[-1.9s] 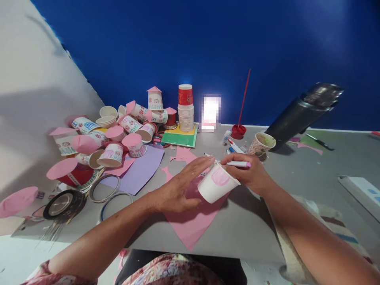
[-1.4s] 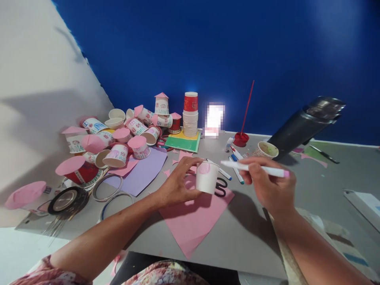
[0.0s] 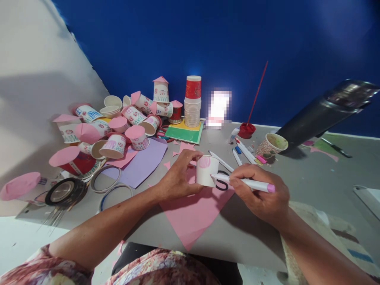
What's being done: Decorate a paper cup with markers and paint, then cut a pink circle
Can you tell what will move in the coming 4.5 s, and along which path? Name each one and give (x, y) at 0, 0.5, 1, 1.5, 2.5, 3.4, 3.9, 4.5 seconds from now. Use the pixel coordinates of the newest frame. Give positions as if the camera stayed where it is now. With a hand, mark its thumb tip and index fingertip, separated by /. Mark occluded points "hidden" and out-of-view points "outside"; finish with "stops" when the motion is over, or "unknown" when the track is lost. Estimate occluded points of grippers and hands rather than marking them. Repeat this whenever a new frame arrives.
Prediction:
white marker with pink end: (245, 183) (245, 183) (244, 186) (247, 182) (253, 181) (255, 181) (254, 186) (251, 188)
right hand: (233, 176)/(231, 184) (234, 177)/(233, 184) (233, 179)/(233, 187) (235, 176)/(233, 182) (241, 173)/(240, 181) (242, 174)/(242, 181) (242, 178)/(241, 187) (238, 181)/(237, 187)

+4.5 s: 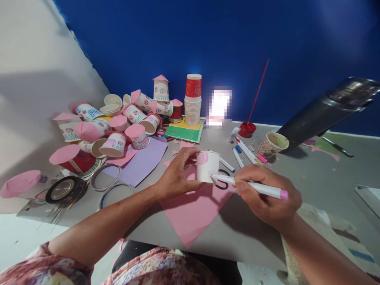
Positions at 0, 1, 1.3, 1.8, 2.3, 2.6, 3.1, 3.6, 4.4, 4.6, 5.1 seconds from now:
white paper cup with marker drawings: (208, 167) (207, 166) (208, 167) (208, 168) (210, 170) (209, 169) (208, 168) (208, 168) (215, 178) (208, 185) (200, 183)
white marker with pink end: (251, 186) (251, 185) (254, 183) (253, 183) (254, 184) (252, 185) (251, 186) (252, 186) (262, 162) (246, 164) (238, 183)
left hand: (204, 182)/(203, 155) (206, 182)/(202, 155) (205, 182)/(203, 156) (204, 183)/(203, 156) (204, 186)/(204, 158) (205, 184)/(204, 158) (204, 184)/(203, 157) (204, 184)/(204, 158) (203, 192)/(210, 160) (191, 176)/(213, 166) (190, 165)/(212, 166)
right hand: (238, 179)/(237, 185) (239, 176)/(239, 186) (242, 175)/(240, 184) (241, 175)/(241, 184) (241, 175)/(240, 184) (238, 177)/(239, 187) (239, 178)/(239, 187) (239, 177)/(239, 188) (247, 160)/(242, 153) (229, 168)/(228, 161) (226, 180)/(224, 183)

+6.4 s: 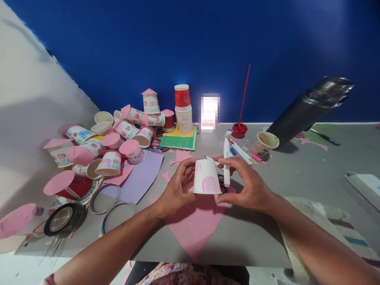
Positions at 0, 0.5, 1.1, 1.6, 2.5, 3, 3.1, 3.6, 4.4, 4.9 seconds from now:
white paper cup with marker drawings: (207, 177) (208, 180) (208, 180) (191, 164) (196, 170) (199, 179) (199, 179) (200, 181) stops
white marker with teal end: (234, 164) (234, 164) (234, 164) (234, 164) (237, 164) (221, 213) (218, 211) (213, 213) (214, 216) (217, 214)
left hand: (204, 197)/(200, 166) (202, 198)/(205, 160) (201, 195)/(204, 168) (197, 176)/(184, 155) (205, 184)/(192, 160) (209, 194)/(203, 166) (210, 195)/(203, 166) (209, 196)/(205, 168) stops
right hand: (213, 201)/(217, 165) (214, 199)/(212, 167) (216, 195)/(214, 163) (226, 165)/(225, 161) (237, 161)/(227, 153) (219, 189)/(217, 187) (218, 191)/(217, 189) (216, 193)/(215, 193) (217, 195)/(214, 196) (219, 195)/(216, 199)

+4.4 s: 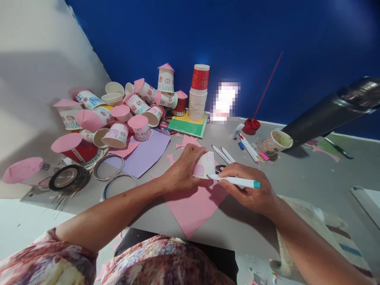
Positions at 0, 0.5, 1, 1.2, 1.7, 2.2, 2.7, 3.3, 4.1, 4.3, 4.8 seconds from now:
white marker with teal end: hidden hidden hidden hidden hidden hidden hidden (248, 171) (263, 167) (267, 167) (261, 173)
left hand: (210, 181)/(211, 156) (211, 182)/(212, 156) (209, 179)/(210, 154) (206, 177)/(209, 153) (211, 181)/(213, 156) (213, 186)/(213, 158) (209, 181)/(206, 152) (204, 183)/(208, 158) (198, 179)/(205, 156) (198, 179)/(203, 156) (203, 181)/(205, 152)
right hand: (222, 179)/(219, 179) (224, 180)/(221, 182) (226, 177)/(223, 180) (227, 176)/(225, 178) (223, 179)/(220, 180) (231, 169)/(228, 171) (233, 167)/(231, 171) (221, 176)/(220, 178) (224, 174)/(223, 178) (224, 174)/(222, 177) (217, 176)/(215, 177)

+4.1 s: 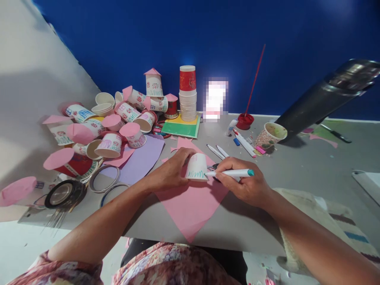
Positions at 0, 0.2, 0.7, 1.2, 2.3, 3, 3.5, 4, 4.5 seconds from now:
white paper cup with marker drawings: (197, 167) (196, 167) (193, 166) (191, 166) (193, 166) (190, 163) (191, 165) stops
white marker with teal end: (230, 173) (231, 173) (223, 177) (224, 176) (227, 171) (221, 173) (224, 169) stops
left hand: (195, 182)/(199, 157) (194, 181)/(197, 157) (198, 183)/(199, 153) (194, 184)/(193, 154) (190, 184)/(190, 155) (191, 176)/(192, 152) (187, 179)/(193, 153) (189, 180)/(192, 156) (188, 180)/(191, 155)
right hand: (219, 174)/(218, 178) (218, 174)/(217, 178) (211, 178)/(210, 179) (212, 177)/(211, 178) (215, 172)/(214, 175) (209, 175)/(208, 174) (211, 173)/(210, 174) stops

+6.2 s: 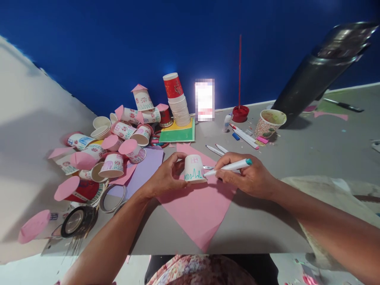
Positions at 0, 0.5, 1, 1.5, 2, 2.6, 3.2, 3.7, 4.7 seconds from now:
white paper cup with marker drawings: (194, 169) (188, 162) (189, 166) (197, 171) (200, 172) (197, 169) (199, 168) stops
white marker with teal end: (229, 168) (235, 158) (227, 158) (219, 159) (223, 156) (242, 167) (235, 176) (235, 175) (241, 170)
left hand: (193, 185)/(190, 161) (187, 179)/(186, 151) (190, 185)/(189, 152) (193, 194)/(191, 157) (200, 198)/(196, 151) (193, 186)/(195, 153) stops
right hand: (217, 170)/(217, 174) (222, 160)/(218, 159) (216, 167)/(212, 156) (209, 187)/(207, 153) (209, 192)/(208, 152) (229, 169)/(217, 161) (223, 178)/(219, 181) (222, 177)/(217, 178) (226, 172)/(223, 177)

